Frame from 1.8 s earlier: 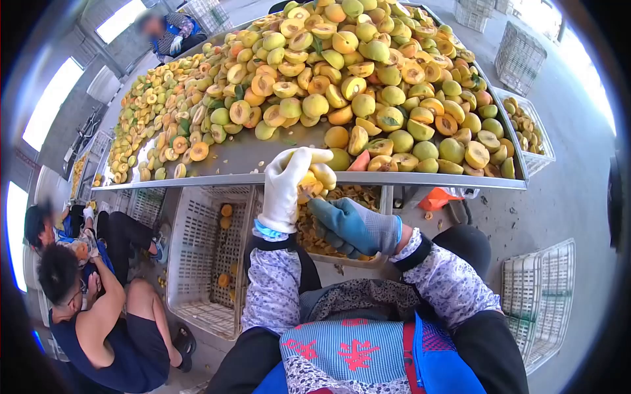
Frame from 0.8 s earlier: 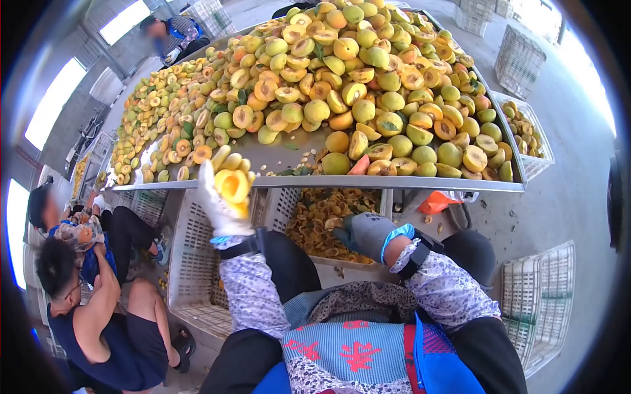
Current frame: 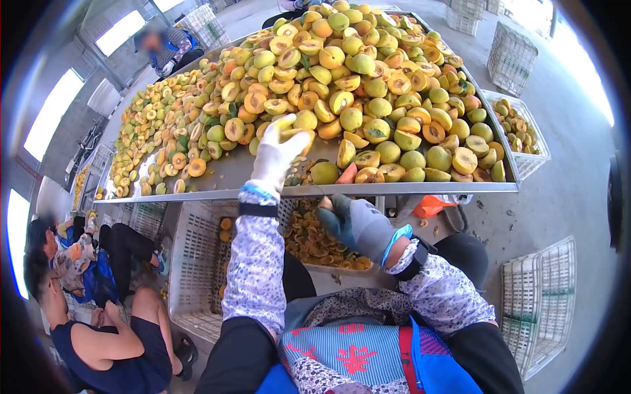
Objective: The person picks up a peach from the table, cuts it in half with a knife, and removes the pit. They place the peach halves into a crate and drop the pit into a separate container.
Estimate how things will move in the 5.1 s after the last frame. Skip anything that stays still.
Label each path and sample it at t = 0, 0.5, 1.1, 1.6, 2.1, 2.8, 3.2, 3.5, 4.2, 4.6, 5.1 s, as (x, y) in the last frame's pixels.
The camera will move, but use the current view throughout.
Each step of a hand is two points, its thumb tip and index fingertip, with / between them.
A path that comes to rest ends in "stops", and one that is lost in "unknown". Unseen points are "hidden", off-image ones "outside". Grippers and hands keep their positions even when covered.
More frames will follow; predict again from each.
small pitting knife: (324, 204) (314, 185) (307, 206) (295, 201) (311, 208) (331, 217) (321, 181) (319, 186) (312, 205) (300, 203) (295, 202)
yellow peach half: (220, 243) (221, 271) stops
orange-yellow peach half: (297, 139) (302, 174) (297, 192) (295, 194) (214, 202) hidden hidden hidden hidden hidden hidden
green-skinned peach half: (324, 173) (324, 173) (324, 173) (324, 173) (324, 173) (328, 164) (302, 166) (307, 175) (304, 190) (298, 195) (290, 190)
left hand: (302, 130)/(298, 121) (273, 158)/(303, 151) (276, 159)/(304, 172) (280, 160)/(304, 176) (207, 179)/(216, 182) (334, 170)/(330, 148) (273, 145)/(308, 139) (274, 158)/(312, 150) (286, 156)/(314, 154) (293, 157)/(323, 171) (270, 154)/(302, 150)
right hand: (322, 211)/(330, 213) (308, 192)/(310, 197) (300, 210)/(305, 229) (301, 206)/(311, 243) (327, 235)/(340, 236) (328, 226)/(341, 225) (317, 192)/(322, 196) (311, 194)/(308, 197) (308, 209)/(312, 232) (308, 209)/(323, 244) (303, 210)/(310, 246)

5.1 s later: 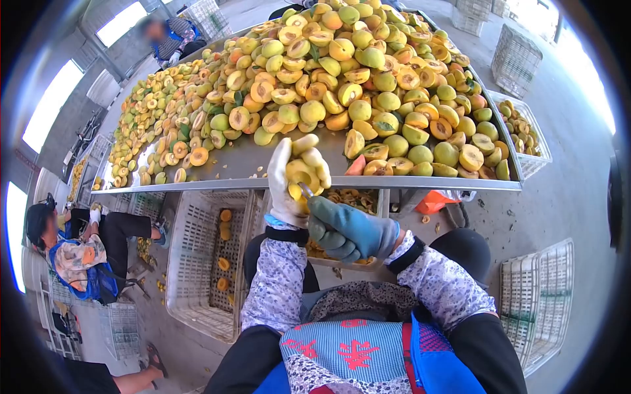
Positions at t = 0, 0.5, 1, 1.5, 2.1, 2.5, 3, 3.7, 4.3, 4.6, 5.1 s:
small pitting knife: (306, 191) (335, 212) (358, 179) (374, 170) (375, 173) (377, 173) (366, 175) (365, 160) (343, 167) (316, 169) (301, 178)
left hand: (281, 141)/(313, 139) (213, 177)/(217, 178) (328, 161)/(316, 160) (303, 153)/(308, 156) (344, 165)/(340, 163) (322, 147)/(334, 140) (310, 76)/(289, 61) (331, 191)/(327, 168) (296, 149)/(275, 131) (274, 137)/(301, 124) (261, 147)/(285, 137)
right hand: (314, 199)/(320, 237) (334, 220)/(345, 220) (357, 186)/(361, 190) (371, 180)/(375, 184) (369, 184)/(378, 187) (370, 185)/(379, 186) (361, 185)/(368, 183) (358, 166)/(366, 174) (337, 174)/(346, 177) (313, 178)/(317, 185) (294, 186)/(300, 191)

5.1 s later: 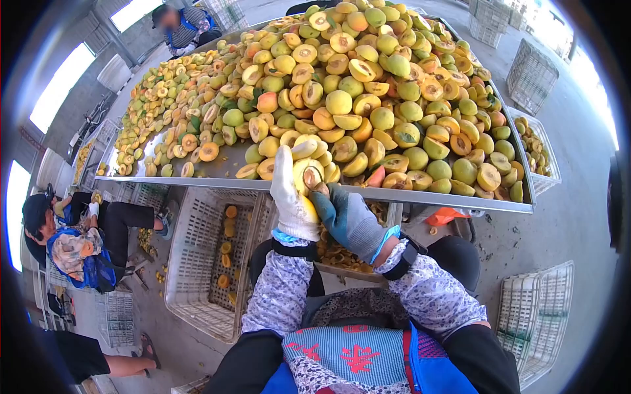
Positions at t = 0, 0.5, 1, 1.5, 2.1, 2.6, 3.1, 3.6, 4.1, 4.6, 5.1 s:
small pitting knife: (319, 187) (313, 194) (308, 210) (332, 221) (332, 185) (333, 182) (326, 189) (320, 196) (325, 207) (321, 204) (319, 211)
yellow peach half: (268, 169) (268, 169) (268, 169) (268, 169) (298, 168) (319, 177) (313, 183) (317, 190) (324, 193) stops
left hand: (280, 152)/(306, 142) (279, 146)/(318, 158) (270, 145)/(292, 155) (265, 166)/(243, 164) (292, 144)/(295, 137) (323, 169)/(305, 143) (294, 158)/(304, 144) (298, 150)/(328, 154) (319, 151)/(340, 165) (313, 153)/(340, 166) (311, 151)/(343, 168)
right hand: (312, 196)/(318, 200) (310, 200)/(310, 221) (311, 219)/(315, 246) (331, 233)/(341, 227) (324, 195)/(328, 198) (328, 193)/(331, 199) (322, 192)/(325, 224) (324, 203)/(328, 240) (323, 209)/(329, 242) (325, 208)/(327, 246) (324, 213)/(333, 248)

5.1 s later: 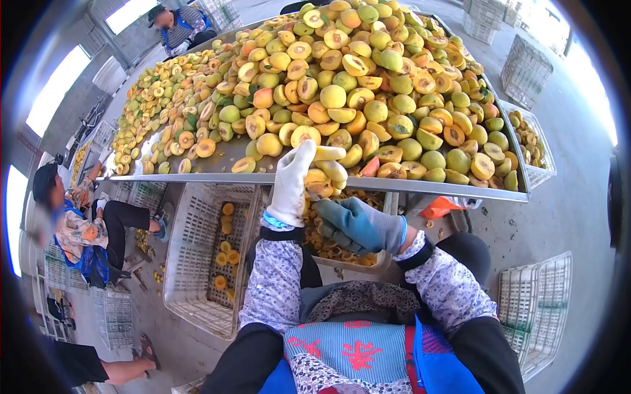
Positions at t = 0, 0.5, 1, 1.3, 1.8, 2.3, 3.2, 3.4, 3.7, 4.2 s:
small pitting knife: (314, 199) (319, 188) (320, 186) (321, 185) (322, 183) (329, 185) (323, 193) (324, 206) (313, 201) hidden
yellow peach half: (317, 183) (316, 182) (227, 188) hidden hidden hidden hidden hidden hidden hidden
yellow peach half: (245, 165) (245, 165) (262, 164) (272, 164) (289, 163) (317, 172) (324, 186) (327, 191) (309, 180) hidden
left hand: (306, 140)/(337, 157) (295, 139)/(334, 143) (200, 157)/(224, 149) (239, 162)/(219, 164) (287, 144)/(292, 139) (287, 146)/(315, 138) (305, 149)/(337, 163) (327, 153)/(345, 184) (283, 143)/(300, 155) (273, 150)/(257, 132)
right hand: (320, 200)/(330, 236) (328, 194)/(324, 233) (348, 217)/(360, 218) (332, 218)/(342, 215) (318, 191)/(319, 194) (322, 195)/(332, 198) (326, 198)/(335, 235) (326, 204)/(337, 235) (323, 209)/(331, 240) (338, 220)/(349, 217)

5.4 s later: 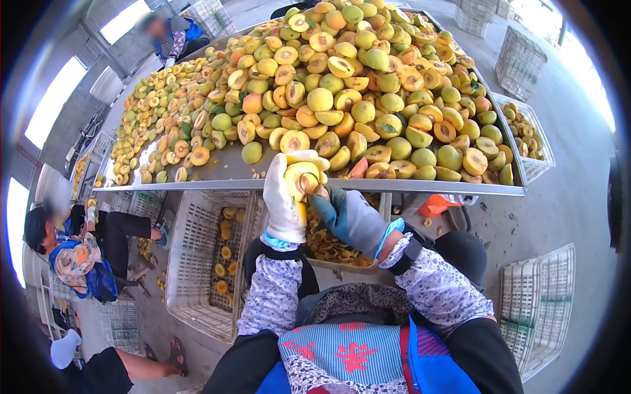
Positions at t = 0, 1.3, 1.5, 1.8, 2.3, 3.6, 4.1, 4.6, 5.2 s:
small pitting knife: (317, 190) (322, 207) (313, 199) (314, 205) hidden (309, 187) (312, 200) (308, 205) (304, 211)
yellow peach half: (302, 179) (317, 190) (312, 191) (319, 193) hidden hidden hidden hidden hidden
pale yellow-green peach half: hidden hidden hidden hidden hidden (296, 174) (301, 184) (320, 188) (279, 180)
left hand: (280, 157)/(310, 154) (310, 153)/(335, 163) (289, 152)/(327, 156) (311, 154)/(340, 166) (199, 179)/(200, 187) (271, 151)/(296, 146) (280, 154)/(304, 155) (308, 156)/(329, 163) (247, 158)/(269, 143)
right hand: (313, 199)/(317, 202) (317, 211)/(327, 235) (317, 206)/(325, 245) (319, 208)/(330, 245) (330, 220)/(342, 219) (306, 198)/(315, 202) (304, 209)/(304, 207) (314, 207)/(321, 242) (312, 221)/(324, 242)

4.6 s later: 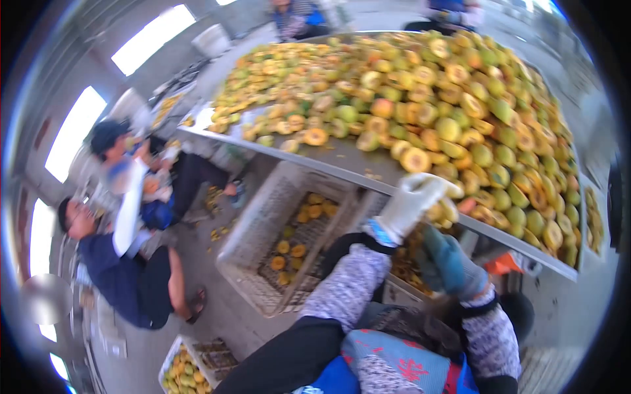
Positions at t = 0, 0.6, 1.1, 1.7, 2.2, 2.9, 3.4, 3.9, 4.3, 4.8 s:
small pitting knife: (420, 222) (414, 226) (424, 234) (425, 233) (445, 206) (434, 207) (434, 214) (437, 213) (431, 217) (429, 224)
pale yellow-green peach half: (443, 212) (408, 190) hidden hidden hidden hidden hidden hidden hidden hidden
large yellow peach half: (415, 161) (415, 161) (415, 161) (419, 167) (424, 173) (430, 192) (430, 199) (438, 200) (435, 207) (438, 215)
left hand: (445, 180)/(456, 192) (388, 160)/(410, 155) (330, 162)/(322, 157) (421, 167)/(425, 153) (410, 144)/(430, 151) (415, 167)/(433, 163) (414, 165)/(439, 175) (428, 173)/(449, 175) (439, 172)/(452, 196) (450, 183)/(456, 214)
right hand: (430, 226)/(423, 259) (418, 237)/(419, 260) (423, 240)/(430, 243) (421, 241)/(428, 240) (439, 211)/(438, 220) (430, 214)/(435, 218) (428, 223)/(433, 225) (433, 218)/(421, 233) (433, 220)/(424, 251) (431, 226)/(427, 257)

